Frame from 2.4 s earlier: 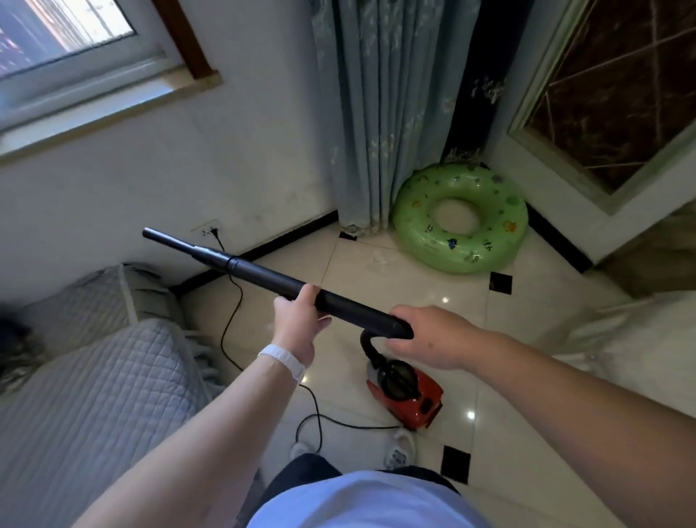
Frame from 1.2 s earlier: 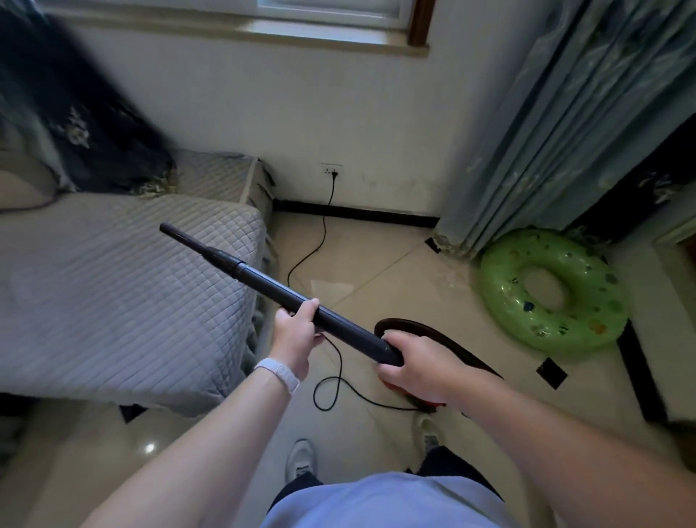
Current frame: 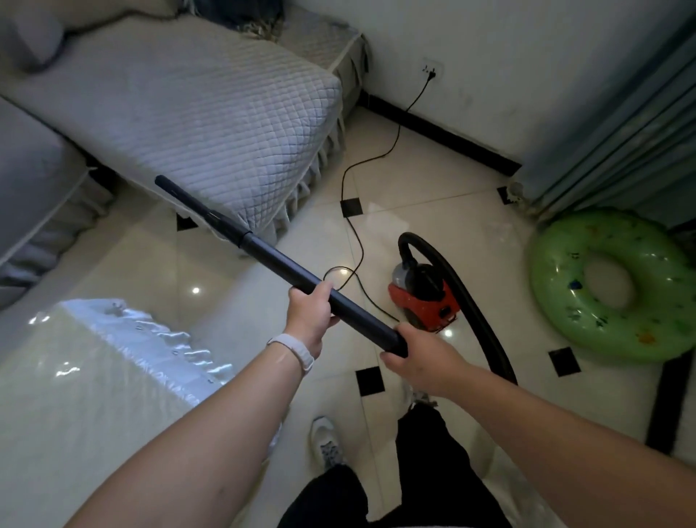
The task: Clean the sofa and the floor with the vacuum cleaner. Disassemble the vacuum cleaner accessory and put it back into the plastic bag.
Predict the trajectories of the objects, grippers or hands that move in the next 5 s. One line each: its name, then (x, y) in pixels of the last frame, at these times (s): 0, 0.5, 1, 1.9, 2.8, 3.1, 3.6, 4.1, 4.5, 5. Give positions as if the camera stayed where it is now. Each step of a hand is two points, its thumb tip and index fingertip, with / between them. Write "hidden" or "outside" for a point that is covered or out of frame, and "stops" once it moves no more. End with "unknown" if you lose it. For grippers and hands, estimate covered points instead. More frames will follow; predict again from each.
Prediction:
black vacuum wand with hose: (323, 294) (362, 305) (383, 313) (383, 331) stops
long narrow black crevice nozzle: (181, 195) (281, 231) (333, 258) (341, 276) (346, 289) stops
short black nozzle adapter: (225, 226) (308, 254) (349, 276) (351, 290) (287, 260) stops
left hand: (328, 281)/(317, 287) (368, 297)/(362, 300) (387, 309)/(384, 310) (380, 320)/(374, 322) (403, 314)/(403, 312) (405, 299)/(404, 289) (447, 306)/(453, 289) (441, 296)/(445, 286) stops
right hand: (380, 353)/(388, 343) (400, 353)/(407, 348) (403, 350)/(408, 344) (399, 351)/(406, 349) (411, 337)/(412, 337) (433, 316)/(437, 315) (449, 329)/(451, 312) (450, 327)/(446, 312) (448, 319)/(444, 305) (439, 317)/(437, 311)

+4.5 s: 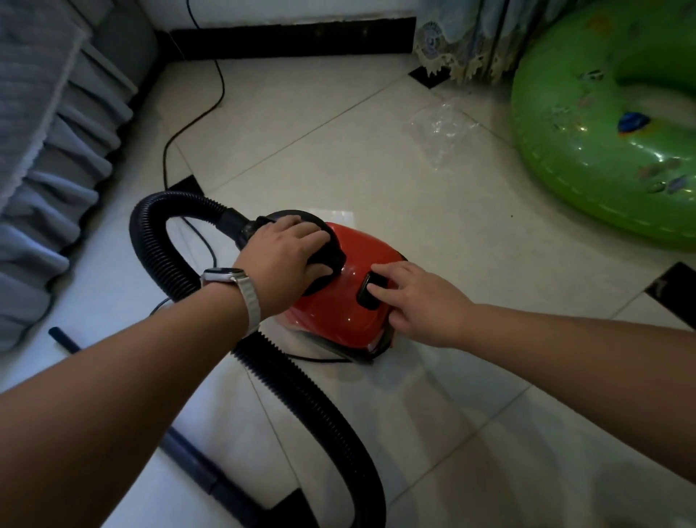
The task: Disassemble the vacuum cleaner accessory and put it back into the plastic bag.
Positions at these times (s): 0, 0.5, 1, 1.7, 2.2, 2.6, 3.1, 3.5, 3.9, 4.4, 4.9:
black vacuum wand with hose: (176, 449) (176, 449) (176, 449) (176, 449) (120, 440) (122, 440) (92, 434) (61, 408) (64, 412) (64, 428) (60, 436)
long narrow black crevice nozzle: (65, 341) (65, 341) (65, 341) (65, 341) outside outside outside outside outside outside outside
short black nozzle adapter: (173, 325) (173, 325) (173, 325) (173, 325) (50, 377) (40, 423) outside outside (160, 371) (162, 382) (164, 379)
left hand: (328, 267)/(324, 237) (305, 258)/(310, 231) (48, 359)/(45, 285) (59, 468)/(79, 426) (124, 454)/(132, 413) (142, 438)/(130, 422) (132, 423)/(120, 403) (94, 405)/(54, 401) (158, 390)/(136, 374) (164, 369)/(144, 371) (153, 379)/(139, 377)
right hand: (390, 312)/(371, 284) (343, 318)/(338, 305) (32, 374)/(57, 336) (96, 476)/(103, 431) (181, 491)/(170, 458) (189, 456)/(160, 419) (205, 422)/(142, 387) (237, 369)/(219, 345) (180, 386)/(175, 366) (195, 392)/(189, 384) (204, 389)/(203, 376)

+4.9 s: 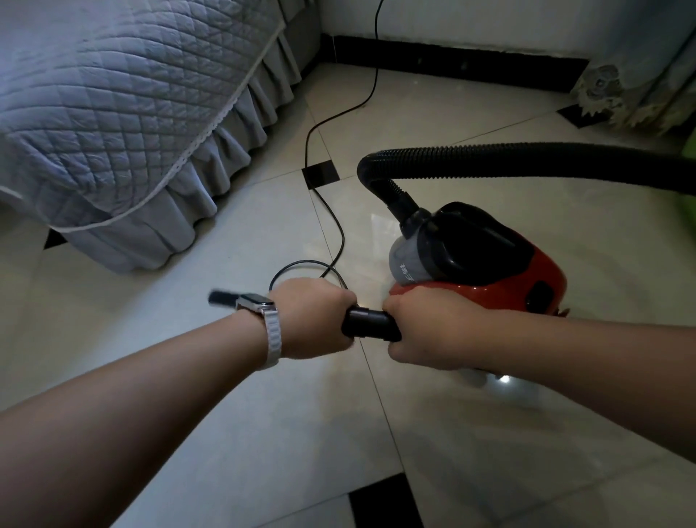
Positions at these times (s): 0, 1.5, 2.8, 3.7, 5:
black vacuum wand with hose: (394, 327) outside stops
long narrow black crevice nozzle: (231, 299) (322, 335) (354, 325) (320, 281) hidden
short black nozzle adapter: (359, 322) (372, 329) (386, 325) (398, 291) hidden
left hand: (349, 319)/(339, 314) (368, 342)/(363, 324) (350, 333)/(339, 337) (320, 294)/(308, 300) unknown
right hand: (393, 341)/(396, 329) (384, 342)/(373, 309) (380, 333)/(394, 327) (384, 307)/(398, 305) unknown

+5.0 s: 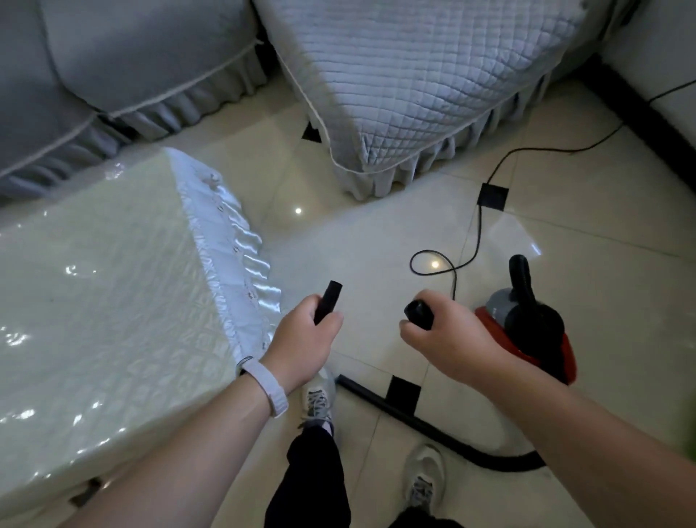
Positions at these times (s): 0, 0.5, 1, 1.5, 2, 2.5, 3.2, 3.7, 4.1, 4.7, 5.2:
long narrow black crevice nozzle: (326, 303) (102, 383) outside outside hidden hidden hidden hidden hidden hidden hidden
short black nozzle adapter: (419, 314) (228, 345) outside outside hidden hidden hidden hidden hidden hidden outside
left hand: (337, 312)/(327, 325) (164, 373)/(150, 396) outside outside outside unknown
right hand: (402, 320)/(412, 322) (234, 351)/(248, 344) (21, 426)/(35, 421) outside outside unknown

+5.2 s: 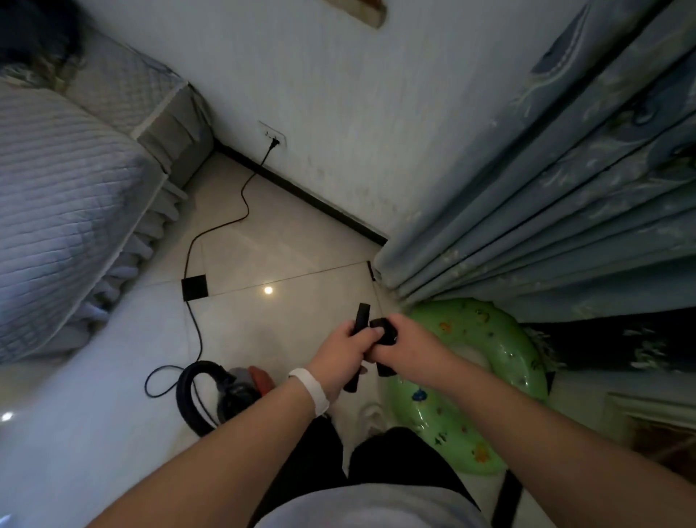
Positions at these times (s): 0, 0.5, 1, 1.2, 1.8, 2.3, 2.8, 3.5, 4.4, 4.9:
long narrow black crevice nozzle: (357, 346) (347, 304) (341, 304) (339, 302) (328, 309) (327, 306) (330, 306) (330, 306) (319, 309) (322, 303)
short black nozzle adapter: (384, 343) (359, 313) (350, 313) (348, 309) (330, 322) (326, 315) (325, 321) stops
clear plastic zip bag: hidden (354, 316) (354, 316) (354, 316) (353, 318) (348, 310) (344, 296) (336, 294) (308, 301) (312, 304)
left hand: (378, 329)/(378, 331) (358, 307)/(356, 307) (349, 307)/(346, 309) (345, 303)/(344, 306) (331, 315)/(326, 316) (331, 315)/(319, 306) (333, 279)/(332, 289) (324, 288)/(323, 288) (293, 294)/(292, 295) (300, 299)/(298, 300)
right hand: (363, 349)/(371, 337) (350, 316)/(350, 309) (344, 317)/(346, 312) (341, 313)/(345, 308) (362, 312)/(363, 313) (351, 305)/(356, 306) (337, 282)/(348, 285) (334, 279)/(337, 282) (327, 303)/(320, 299) (327, 304)/(328, 301)

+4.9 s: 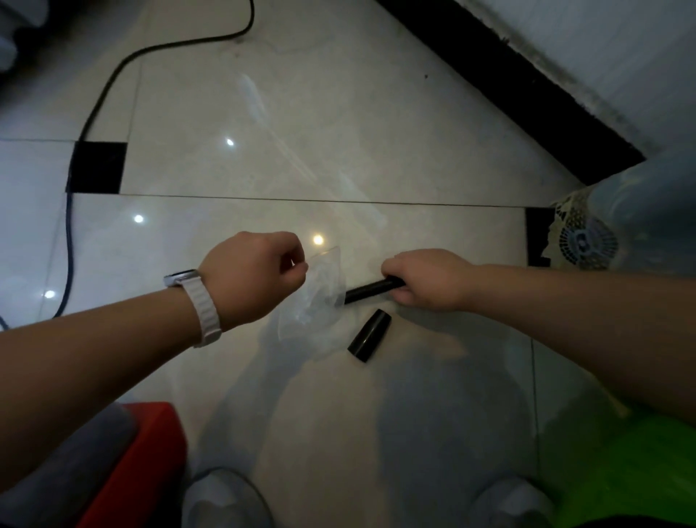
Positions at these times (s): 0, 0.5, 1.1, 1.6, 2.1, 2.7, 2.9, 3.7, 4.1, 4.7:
long narrow black crevice nozzle: (373, 290) (485, 274) (363, 301) (357, 313) (316, 300) (261, 282) (241, 311) (338, 313) (363, 336) (354, 343)
short black nozzle adapter: (370, 335) (370, 335) (370, 335) (370, 335) (370, 335) (369, 335) (369, 342) (393, 266) (360, 268) (358, 291)
clear plastic zip bag: (313, 299) (367, 320) (347, 350) (350, 349) (335, 384) (245, 305) (212, 324) (362, 324) (364, 360) (382, 372)
left hand: (306, 256)/(302, 257) (339, 250)/(338, 248) (340, 257)/(344, 262) (339, 253)/(342, 258) (342, 268)/(346, 274) (273, 234)/(274, 237) (266, 249)/(268, 254) (331, 245)/(334, 248) (327, 251)/(333, 255) (323, 257)/(333, 262)
right hand: (388, 291)/(394, 284) (460, 252)/(463, 249) (359, 288)/(374, 272) (359, 303)/(375, 281) (346, 280)/(368, 271) (386, 331)/(370, 304) (382, 337)/(368, 322) (397, 277)/(402, 248) (360, 277)/(364, 251) (381, 267)/(362, 247)

